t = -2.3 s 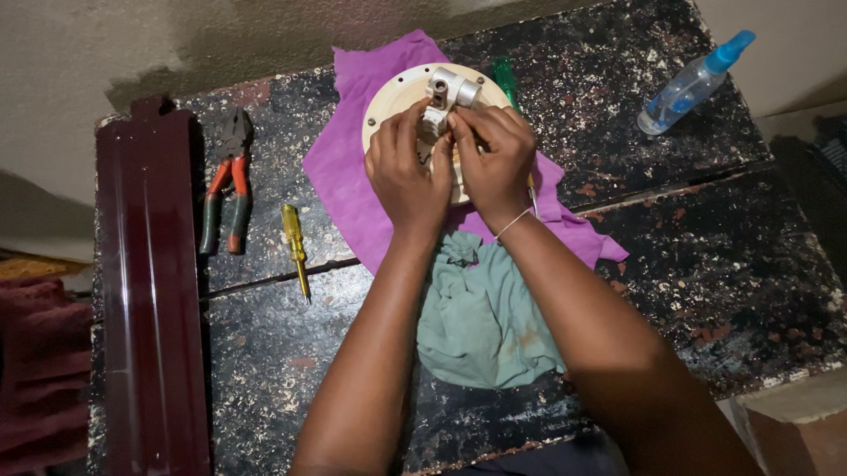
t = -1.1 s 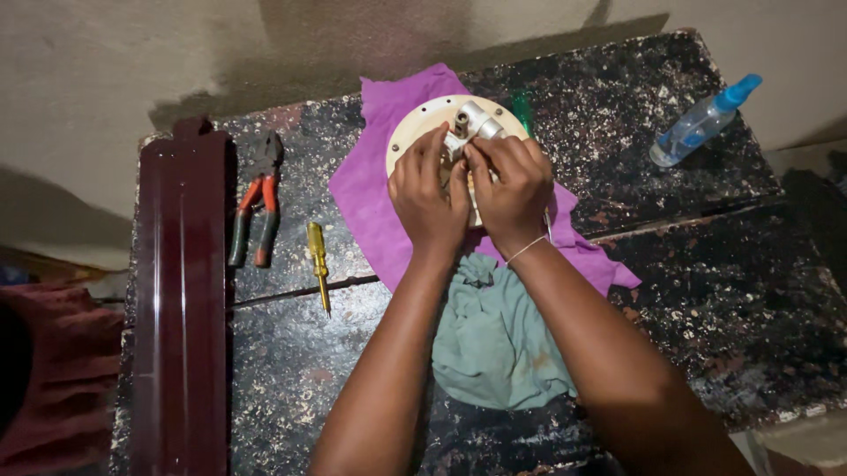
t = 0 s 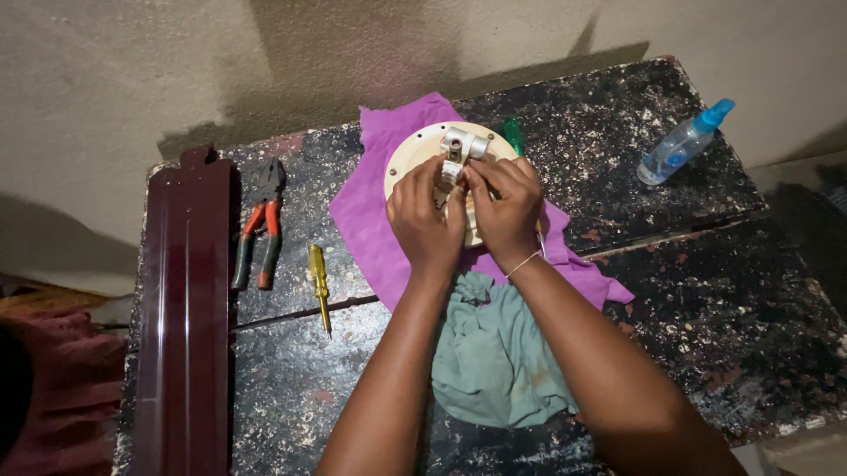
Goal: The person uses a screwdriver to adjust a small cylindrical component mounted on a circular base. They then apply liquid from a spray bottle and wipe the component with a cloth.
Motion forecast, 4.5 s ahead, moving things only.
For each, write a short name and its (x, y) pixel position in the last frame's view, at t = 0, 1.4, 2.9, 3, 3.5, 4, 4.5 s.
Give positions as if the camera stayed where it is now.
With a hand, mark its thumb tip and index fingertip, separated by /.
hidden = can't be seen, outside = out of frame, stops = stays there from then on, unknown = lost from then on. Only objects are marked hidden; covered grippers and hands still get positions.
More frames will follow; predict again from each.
left hand: (459, 189)/(438, 156) (456, 190)/(436, 158) (449, 194)/(434, 156) (444, 194)/(429, 155) (406, 191)/(394, 164) (397, 190)/(383, 167) (407, 178)/(385, 162)
right hand: (469, 171)/(470, 163) (466, 174)/(471, 161) (472, 173)/(472, 163) (490, 178)/(477, 168) (456, 188)/(466, 190) (454, 191)/(463, 191) (409, 229)/(416, 223)

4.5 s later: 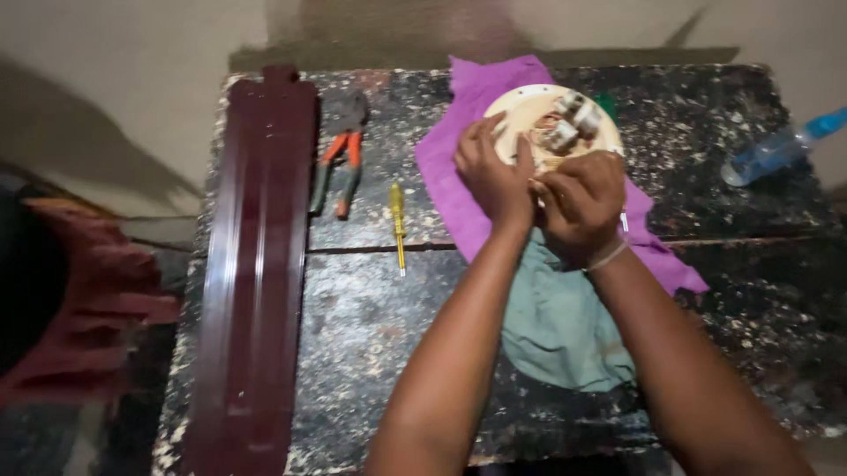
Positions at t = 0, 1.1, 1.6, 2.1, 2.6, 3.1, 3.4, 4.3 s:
silver cylindrical capacitor with white bracket: (580, 112) (580, 112) (580, 112) (602, 128) (604, 132) (610, 129) (618, 120) (626, 111)
left hand: (522, 136)/(503, 114) (529, 139)/(519, 121) (569, 153)/(549, 120) (582, 159)/(573, 129) (574, 143)/(568, 112) (571, 145)/(565, 112) (572, 152)/(574, 105) (564, 156)/(570, 121)
right hand: (533, 185)/(544, 180) (445, 155)/(451, 145) (648, 160)/(652, 146) (612, 163)/(650, 120) (620, 161)/(661, 119) (625, 160)/(644, 143) (628, 159)/(647, 137) (606, 164)/(640, 116)

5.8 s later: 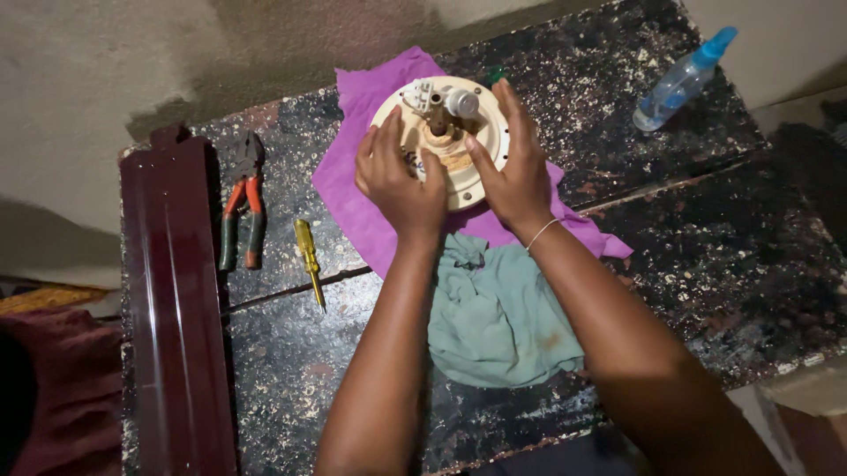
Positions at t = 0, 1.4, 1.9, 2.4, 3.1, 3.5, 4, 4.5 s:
silver cylindrical capacitor with white bracket: (461, 102) (461, 124) (440, 143) (427, 151) (416, 153) (422, 148) (439, 149) (452, 143)
left hand: (425, 155)/(397, 111) (395, 150)/(382, 132) (409, 145)/(403, 130) (409, 142)/(410, 128) (395, 138)/(402, 129) (408, 143)/(410, 127) (425, 151)/(420, 133) (444, 160)/(430, 137)
right hand: (470, 140)/(506, 81) (484, 134)/(502, 88) (486, 161)/(473, 144) (452, 175)/(449, 130) (461, 160)/(464, 126) (433, 184)/(429, 156) (442, 169)/(447, 134) (450, 164)/(457, 119)

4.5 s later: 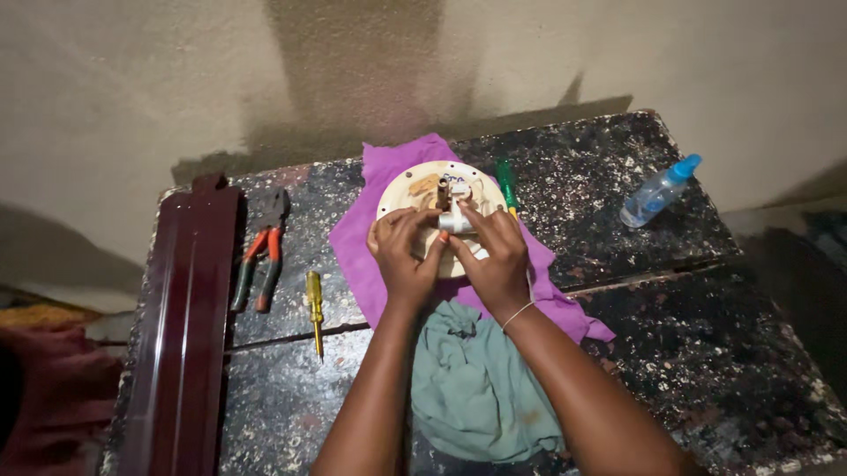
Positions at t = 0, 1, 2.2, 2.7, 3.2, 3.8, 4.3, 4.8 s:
left hand: (446, 235)/(436, 213) (450, 230)/(441, 215) (439, 234)/(438, 218) (419, 218)/(423, 217) (437, 235)/(438, 218) (438, 222)/(436, 218) stops
right hand: (451, 240)/(462, 203) (457, 242)/(463, 211) (449, 246)/(457, 221) stops

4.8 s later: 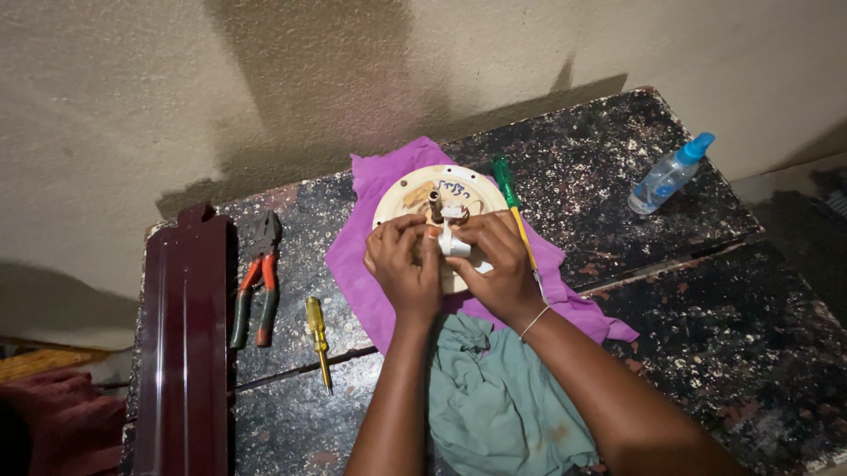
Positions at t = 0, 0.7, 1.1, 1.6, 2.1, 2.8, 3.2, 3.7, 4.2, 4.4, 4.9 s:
silver cylindrical capacitor with white bracket: (450, 241) (451, 239) (450, 243) (450, 245) (459, 243) (461, 240) (469, 237) stops
clear spray bottle with blue nozzle: (667, 177) (667, 177) (667, 177) (667, 177) (693, 163) (516, 253) (515, 250) (513, 237) (495, 255) (493, 251) (488, 252)
left hand: (433, 232)/(431, 232) (436, 244)/(432, 230) (424, 242)/(434, 231) (432, 246)/(433, 232) (448, 254)/(442, 233) (452, 251)/(440, 230) (461, 255)/(443, 234) stops
right hand: (452, 260)/(456, 234) (450, 257)/(456, 227) (444, 308)/(457, 298) (506, 285)/(507, 276) (651, 173)/(738, 141) (496, 265)/(510, 163) (492, 256)/(513, 173) (502, 253)/(503, 174) (480, 262)/(449, 227) stops

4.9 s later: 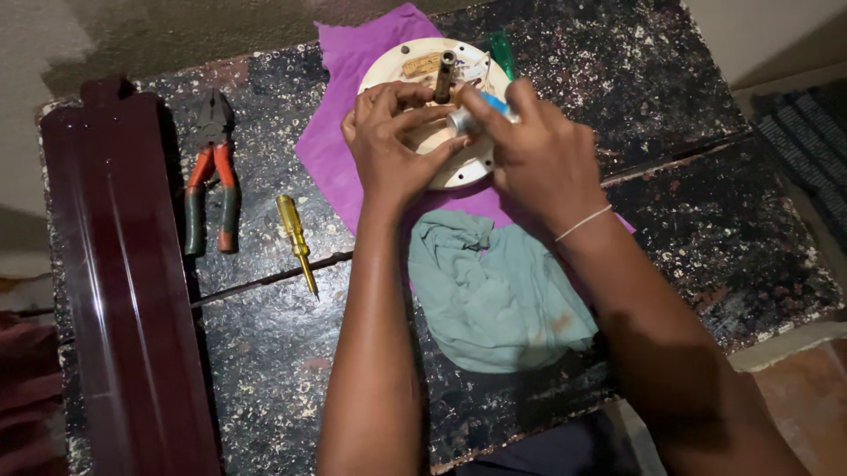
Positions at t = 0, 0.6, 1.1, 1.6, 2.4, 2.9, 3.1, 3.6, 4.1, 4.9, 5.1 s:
silver cylindrical capacitor with white bracket: (470, 119) (471, 120) (476, 115) (474, 117) (468, 109) (465, 112) (467, 113) (468, 115) (464, 117) (481, 113) (481, 103)
clear spray bottle with blue nozzle: (506, 124) hidden hidden hidden (687, 63) (667, 75) stops
gray-green cloth: (499, 294) (499, 294) (499, 294) (499, 294) (499, 294) (499, 294) (499, 294) (499, 294) (494, 299) (517, 270) (514, 259)
left hand: (462, 144)/(448, 112) (471, 144)/(447, 112) (471, 141)/(447, 112) (466, 142)/(444, 113) (458, 135)/(440, 105) (456, 137)/(438, 111) (458, 137)/(440, 113) (463, 139)/(440, 115) (459, 138)/(434, 113) (478, 143)/(456, 133) (440, 113)/(432, 121)
right hand: (490, 141)/(459, 89) (498, 136)/(474, 81) (510, 131)/(498, 88) (509, 132)/(502, 86) (652, 66)/(748, 22) (645, 53)/(690, 48) (534, 178)/(532, 168) (482, 234)/(480, 213) (476, 248)/(482, 234) (490, 153)/(477, 99) (503, 148)/(481, 101)

